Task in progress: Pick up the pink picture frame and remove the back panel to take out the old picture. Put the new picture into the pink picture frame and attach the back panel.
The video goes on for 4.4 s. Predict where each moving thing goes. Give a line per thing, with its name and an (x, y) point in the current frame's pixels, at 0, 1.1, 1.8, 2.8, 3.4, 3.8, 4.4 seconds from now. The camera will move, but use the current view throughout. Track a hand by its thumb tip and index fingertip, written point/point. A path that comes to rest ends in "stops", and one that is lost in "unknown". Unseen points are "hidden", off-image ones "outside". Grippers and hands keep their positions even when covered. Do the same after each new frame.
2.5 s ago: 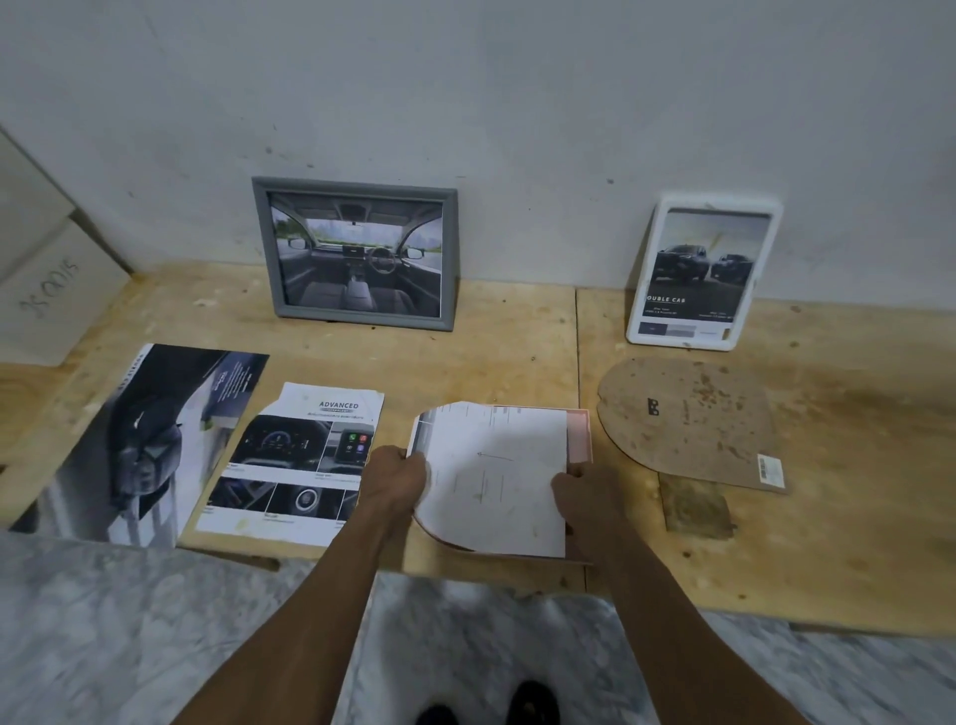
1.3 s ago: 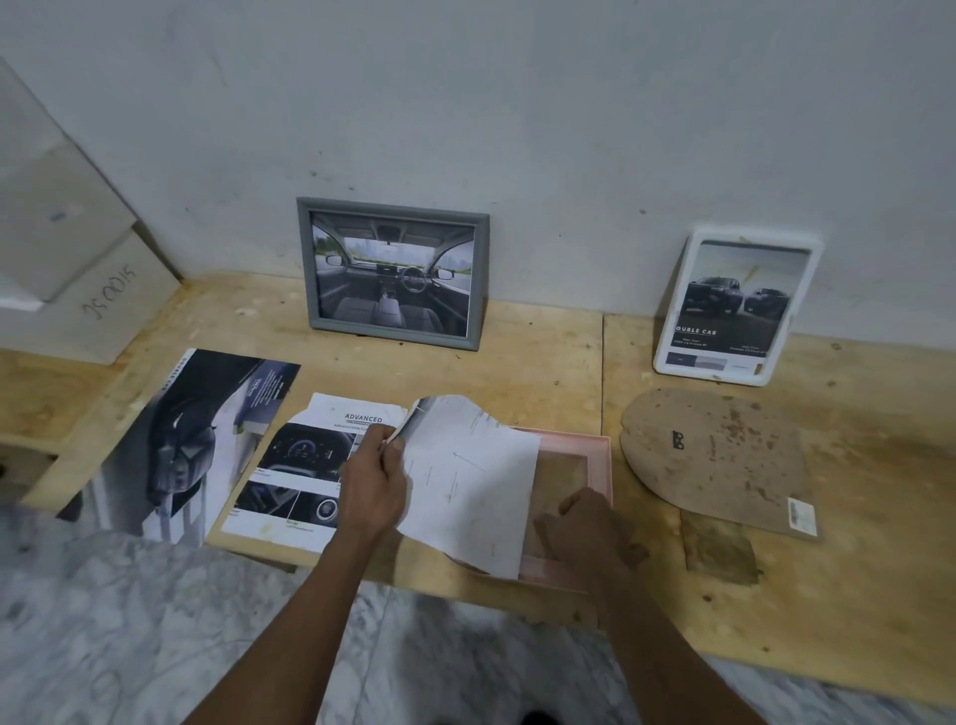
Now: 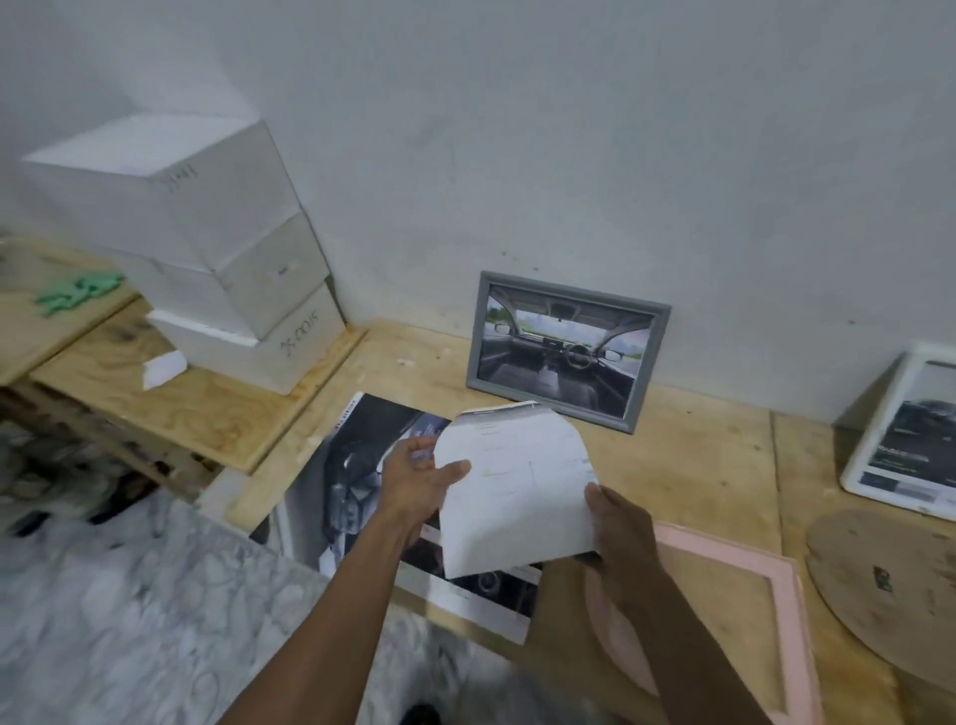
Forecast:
arched picture with plain white back: (514, 489) (363, 486) (349, 483) stops
car picture with ADVANCED print on the back: (481, 586) (481, 586) (479, 531) (660, 533) (716, 635) (707, 620) (702, 619)
left hand: (469, 467)/(441, 448) (352, 477)/(328, 428) (462, 513)/(437, 483) (590, 490)/(568, 472) (641, 593)/(614, 565) (636, 578)/(608, 553) (671, 636)/(627, 549)
right hand: (582, 489)/(573, 494) (411, 500)/(414, 509) (503, 549)/(540, 539) (713, 559)/(734, 528) (793, 649)/(807, 634) (774, 627)/(789, 611) (740, 648)/(763, 599)

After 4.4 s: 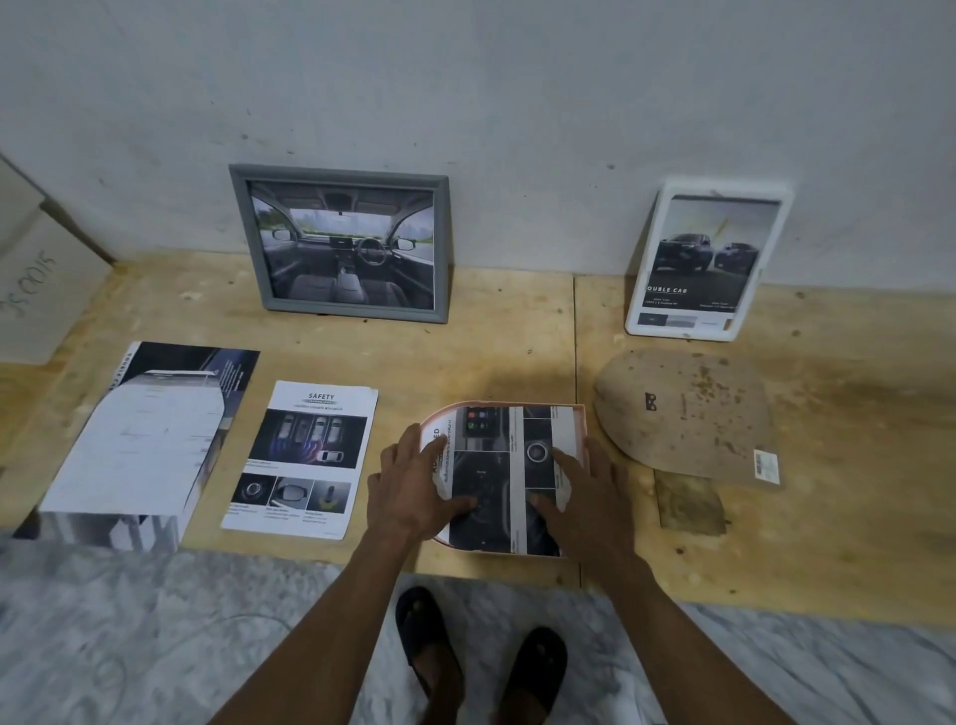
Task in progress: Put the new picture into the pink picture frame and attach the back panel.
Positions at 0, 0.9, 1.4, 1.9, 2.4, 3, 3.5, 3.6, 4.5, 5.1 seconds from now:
brown arched back panel: (686, 414) (661, 414) (662, 417) (592, 420) (508, 485) (504, 476) (502, 470) stops
left hand: (478, 500)/(441, 435) (624, 399)/(594, 378) (629, 383)/(603, 377) (573, 400)/(518, 366) (467, 481)/(413, 452) (464, 469)/(415, 446) (462, 492)/(411, 439) (463, 495)/(410, 440) (448, 500)/(405, 451) (421, 486)/(404, 456)
right hand: (533, 493)/(554, 446) (748, 442)/(772, 426) (761, 430)/(785, 430) (693, 426)/(715, 426) (578, 490)/(605, 480) (572, 488)/(596, 474) (550, 497)/(582, 485) stops

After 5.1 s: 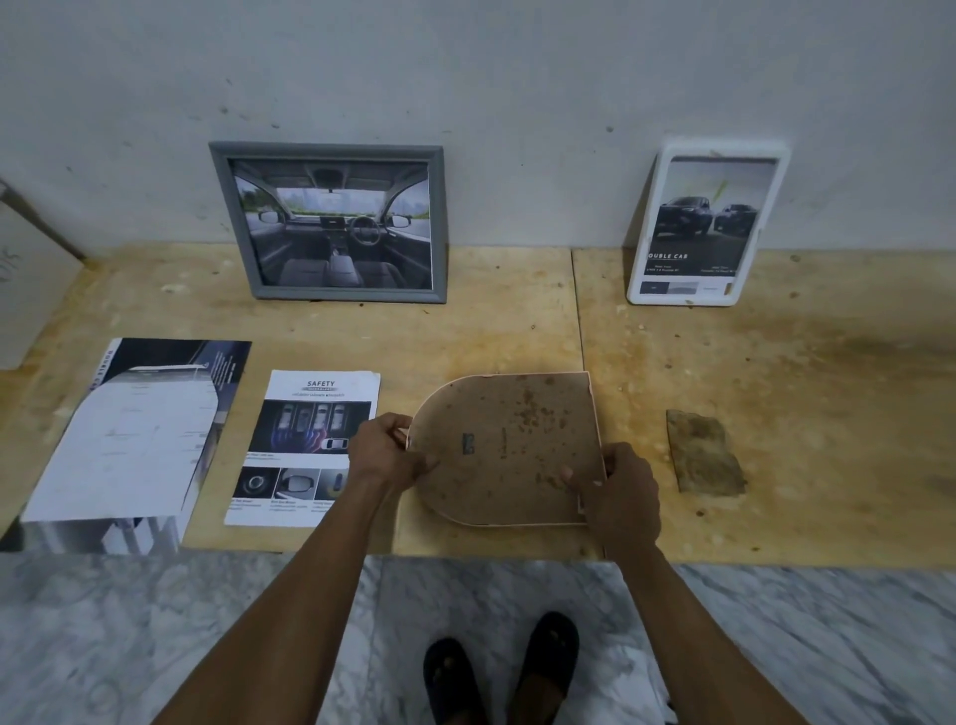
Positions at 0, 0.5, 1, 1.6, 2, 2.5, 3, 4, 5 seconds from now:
pink arched picture frame: (505, 450) (506, 446) (506, 446) (506, 446) (506, 446) (506, 446) (506, 448) (553, 393) (524, 428)
left hand: (434, 466)/(413, 437) (468, 423)/(426, 404) (477, 490)/(424, 409) (429, 448)/(419, 417) (444, 430)/(439, 410) (443, 440)/(432, 408) (441, 443)/(415, 441) (465, 348)/(463, 359) (470, 380)/(446, 375)
right hand: (564, 469)/(599, 457) (523, 461)/(570, 418) (520, 490)/(568, 423) (509, 497)/(566, 421) (510, 500)/(540, 418) (529, 481)/(556, 422) (578, 472)/(588, 446) (677, 396)/(647, 419) (581, 449)/(604, 394)

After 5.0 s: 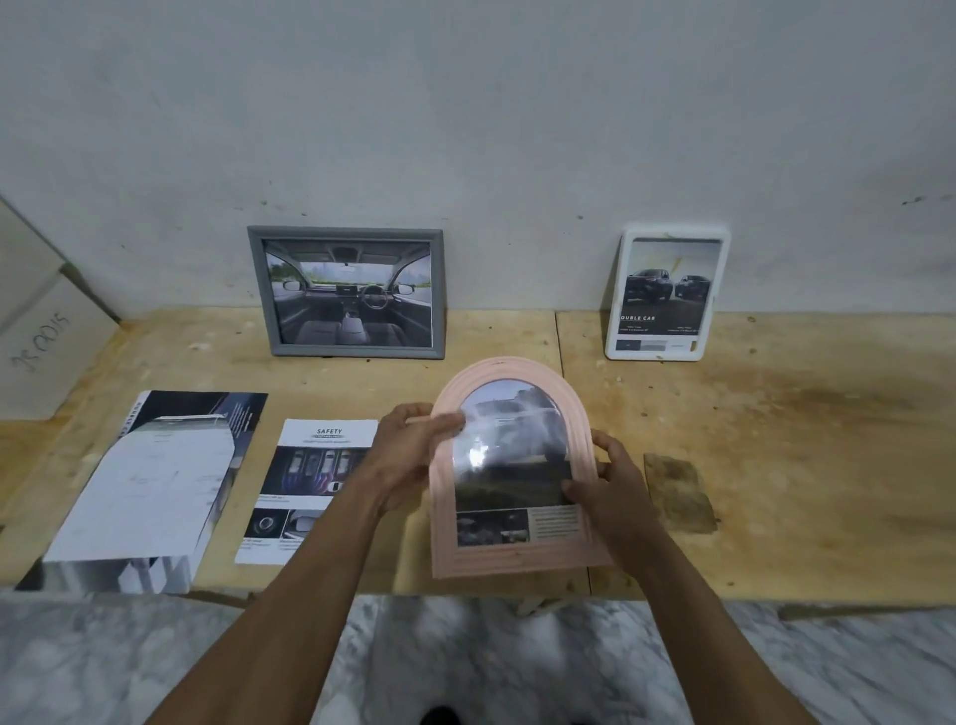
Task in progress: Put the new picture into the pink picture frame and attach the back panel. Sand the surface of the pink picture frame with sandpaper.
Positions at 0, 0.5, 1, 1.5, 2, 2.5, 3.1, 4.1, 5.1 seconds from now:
pink arched picture frame: (512, 468) (531, 479) stops
car picture with ADVANCED print on the back: (512, 463) (529, 475) stops
brown piece of sandpaper: (680, 492) (680, 492) (680, 492) (667, 478) (490, 470) (474, 463) (473, 451) (482, 421) (516, 398)
left hand: (464, 424)/(444, 421) (487, 517)/(465, 494) (477, 507)/(455, 485) (475, 504)/(452, 475) (468, 503)/(450, 472) (465, 507)/(448, 477) (465, 508)/(447, 476) (461, 507)/(445, 474) (493, 434)/(487, 404)
right hand: (563, 485)/(582, 437) (570, 501)/(585, 465) (594, 487)/(607, 467) (659, 494)/(659, 477) (496, 483)/(488, 465) (482, 486)/(465, 469) (484, 475)/(465, 451) (474, 432)/(479, 428) (520, 401)/(519, 400)

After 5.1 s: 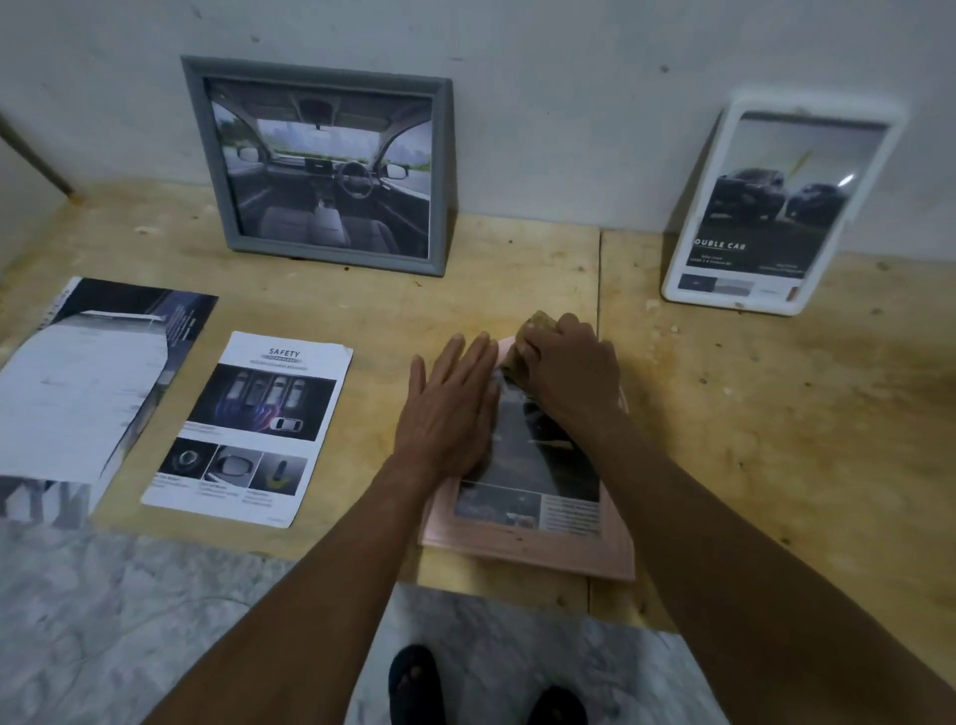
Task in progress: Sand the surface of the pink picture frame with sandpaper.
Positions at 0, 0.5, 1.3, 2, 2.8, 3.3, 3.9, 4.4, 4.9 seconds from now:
brown piece of sandpaper: (532, 338) (561, 347) (604, 400) (609, 449) (595, 544) (501, 527) (443, 497) (481, 405) (574, 395)
left hand: (490, 382)/(489, 342) (495, 385)/(494, 341) (497, 388)/(493, 341) (497, 384)/(491, 343) (493, 386)/(490, 342) (492, 385)/(489, 342) (481, 376)/(487, 341) (467, 350)/(485, 339) (457, 411)/(463, 369)
right hand: (533, 342)/(534, 341) (563, 347)/(568, 347) (606, 393)/(622, 402) (612, 450)/(615, 460) (606, 550)/(607, 546) (505, 534)/(522, 520) (435, 505)/(450, 494) (455, 420)/(459, 413) (584, 392)/(594, 389)

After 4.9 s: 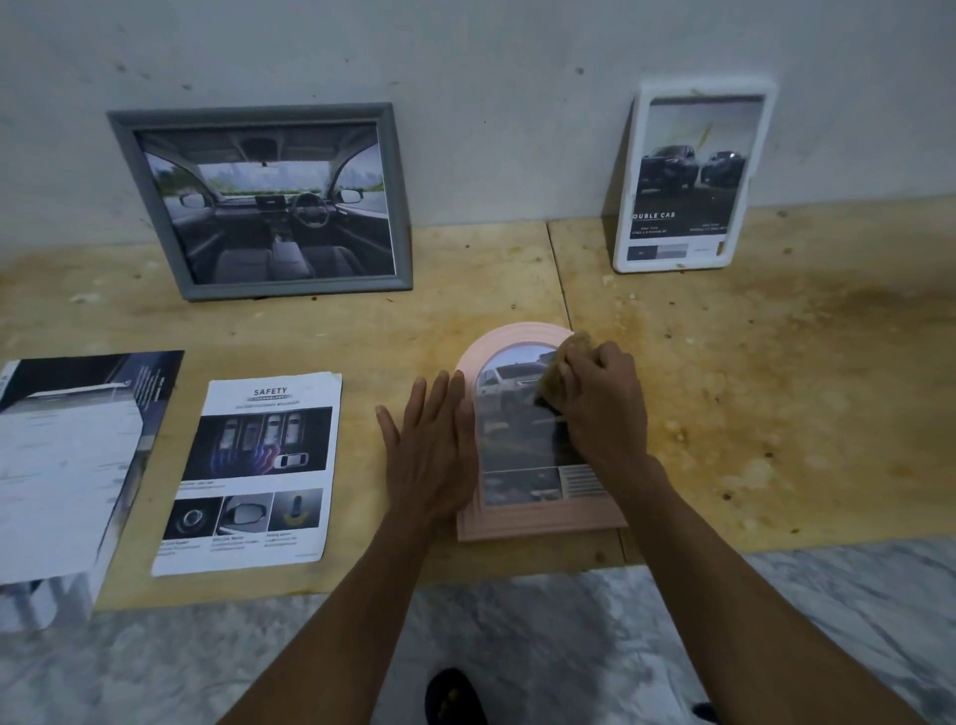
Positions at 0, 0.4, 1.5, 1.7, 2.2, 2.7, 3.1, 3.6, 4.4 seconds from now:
brown piece of sandpaper: (565, 369) (541, 365) (567, 405) (522, 424) (556, 428) (540, 443) (540, 472) (660, 406) (720, 415)
left hand: (464, 406)/(456, 369) (471, 413)/(458, 370) (470, 410)/(456, 373) (470, 411)/(456, 373) (469, 410)/(456, 374) (468, 412)/(455, 374) (466, 411)/(455, 373) (468, 411)/(455, 374) (499, 435)/(465, 450)
right hand: (574, 363)/(580, 361) (556, 391)/(545, 372) (575, 444)/(571, 412) (525, 457)/(515, 430) (569, 461)/(556, 442) (542, 486)/(530, 472) (552, 488)/(521, 480) (670, 453)/(654, 435) (630, 428)/(638, 446)

